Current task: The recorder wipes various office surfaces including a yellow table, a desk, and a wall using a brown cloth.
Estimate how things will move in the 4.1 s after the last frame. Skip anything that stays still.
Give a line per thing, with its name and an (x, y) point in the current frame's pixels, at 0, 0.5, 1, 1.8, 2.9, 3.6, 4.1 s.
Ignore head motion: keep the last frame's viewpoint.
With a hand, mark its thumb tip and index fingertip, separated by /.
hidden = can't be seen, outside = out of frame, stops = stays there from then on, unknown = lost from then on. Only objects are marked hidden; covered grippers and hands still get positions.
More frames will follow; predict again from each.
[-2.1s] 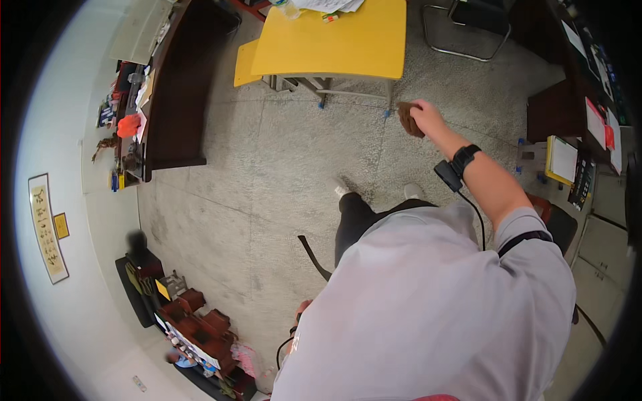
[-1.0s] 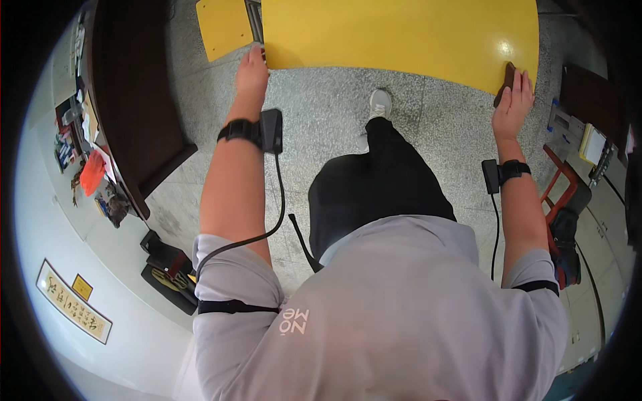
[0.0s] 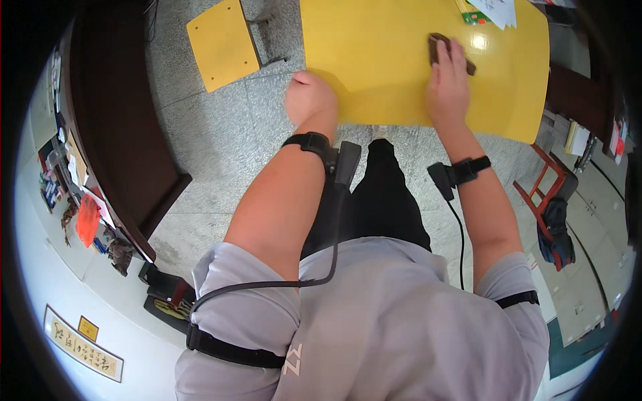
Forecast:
brown cloth: (447, 52) (357, 61) (352, 23) (359, 30) (359, 30) (344, 11) outside
water bottle with green cap: outside outside outside (534, 85) (553, 85) stops
stack of white papers with calligraphy: (496, 10) (496, 10) (496, 10) (496, 10) outside stops
right hand: (436, 67)/(441, 44) (361, 84)/(342, 62) (352, 31)/(364, 7) (512, 85)/(532, 81) outside (348, 39)/(339, 13) outside

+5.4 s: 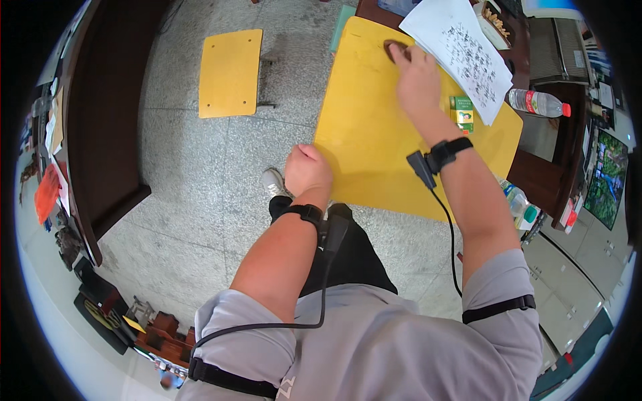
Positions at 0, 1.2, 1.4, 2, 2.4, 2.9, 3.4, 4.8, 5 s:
brown cloth: (396, 50) (393, 40) (359, 59) (359, 61) (380, 40) (385, 33) (385, 35) (368, 27) (346, 42)
right hand: (401, 70)/(389, 48) (398, 62)/(390, 38) (367, 81)/(359, 57) (365, 77)/(363, 56) (376, 60)/(378, 40) (381, 51)/(383, 32) (383, 53)/(382, 34) (373, 43)/(366, 24) (361, 60)/(347, 42)

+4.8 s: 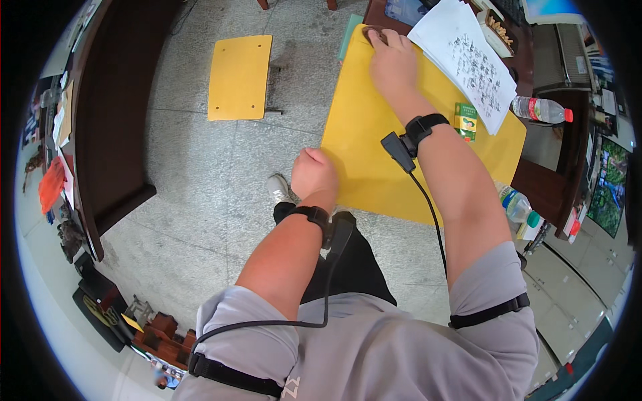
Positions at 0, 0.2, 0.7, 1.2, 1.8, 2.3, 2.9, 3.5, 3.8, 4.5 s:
brown cloth: (374, 35) (353, 50) (353, 31) (345, 44) (333, 98) (411, 72) (400, 96) (413, 83) (405, 101) (418, 80)
right hand: (379, 51)/(373, 31) (367, 67)/(353, 49) (354, 47)/(347, 30) (354, 63)/(341, 44) (343, 118)/(328, 99) (408, 93)/(409, 71) (404, 114)/(402, 92) (414, 105)/(412, 82) (411, 120)/(406, 96) (411, 101)/(412, 79)

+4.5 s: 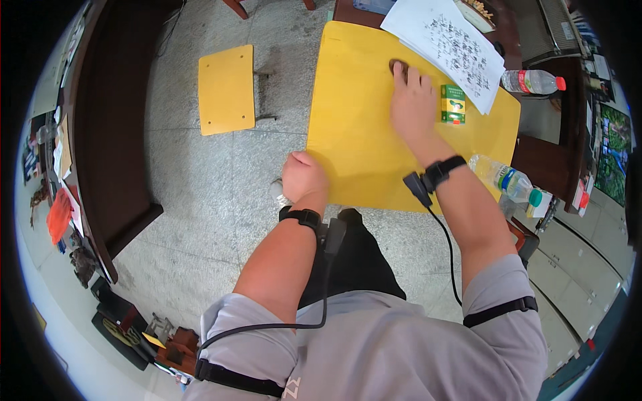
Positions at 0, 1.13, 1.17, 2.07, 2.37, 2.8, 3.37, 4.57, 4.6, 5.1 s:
brown cloth: (399, 68) (381, 38) (376, 35) (361, 67) (346, 46) (375, 41) (361, 41) (366, 60) (373, 56) (360, 77)
right hand: (396, 91)/(393, 69) (385, 60)/(380, 41) (380, 60)/(375, 41) (370, 87)/(360, 68) (357, 70)/(350, 49) (374, 68)/(370, 48) (370, 65)/(365, 45) (381, 78)/(367, 56) (386, 75)/(373, 53) (373, 96)/(357, 70)

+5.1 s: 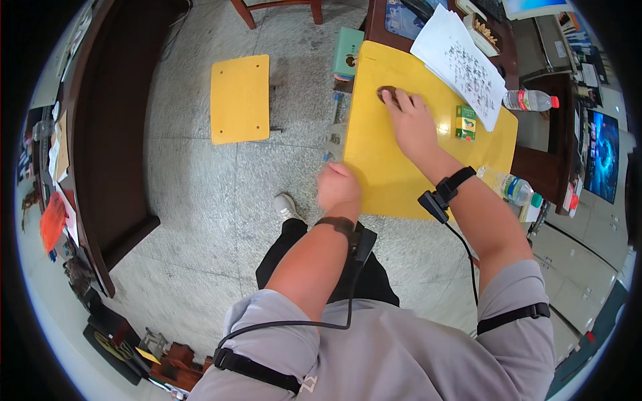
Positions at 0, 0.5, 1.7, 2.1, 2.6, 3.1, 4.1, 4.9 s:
brown cloth: (388, 95) (402, 63) (399, 70) (403, 78) (366, 98) (388, 64) (397, 88) (399, 72)
left hand: (333, 162)/(333, 172) (338, 163)/(342, 175) (244, 206)/(247, 211) (205, 233)/(209, 238) (242, 207)/(247, 209) (238, 203)/(243, 205) stops
right hand: (399, 114)/(387, 89) (402, 87)/(399, 64) (396, 92)/(392, 67) (400, 99)/(394, 73) (376, 120)/(365, 93) (390, 88)/(386, 63) (403, 110)/(395, 87) (401, 92)/(398, 70)

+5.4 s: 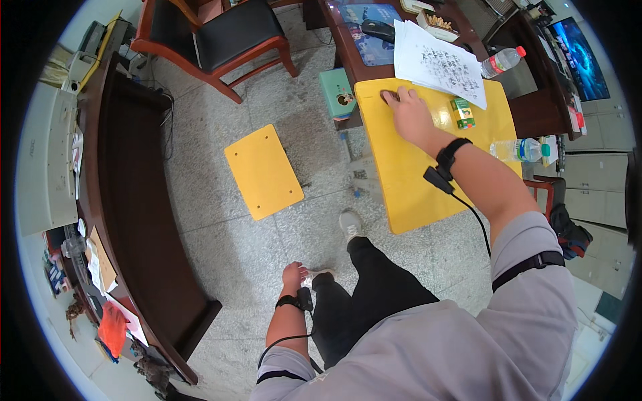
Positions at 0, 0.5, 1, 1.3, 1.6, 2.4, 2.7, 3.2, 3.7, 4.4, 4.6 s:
brown cloth: (389, 96) (392, 119) (397, 98) (401, 82) (380, 123) (386, 97) (381, 114) (391, 84) (388, 106) (372, 109) (373, 113)
left hand: (296, 262)/(301, 262) (296, 270)/(301, 270) (355, 233)/(345, 220) (396, 220)/(403, 174) (390, 220)/(397, 173) (386, 218)/(394, 173) (387, 218)/(395, 172) (391, 216)/(399, 171) (392, 210)/(399, 171) (394, 193)/(400, 168) (391, 199)/(398, 170)
right hand: (399, 111)/(385, 93) (401, 135)/(389, 117) (402, 114)/(391, 95) (403, 96)/(398, 79) (394, 135)/(383, 116) (393, 118)/(382, 99) (395, 128)/(385, 107) (398, 102)/(388, 82) (396, 127)/(381, 106) (385, 124)/(367, 108) (384, 127)/(368, 108)

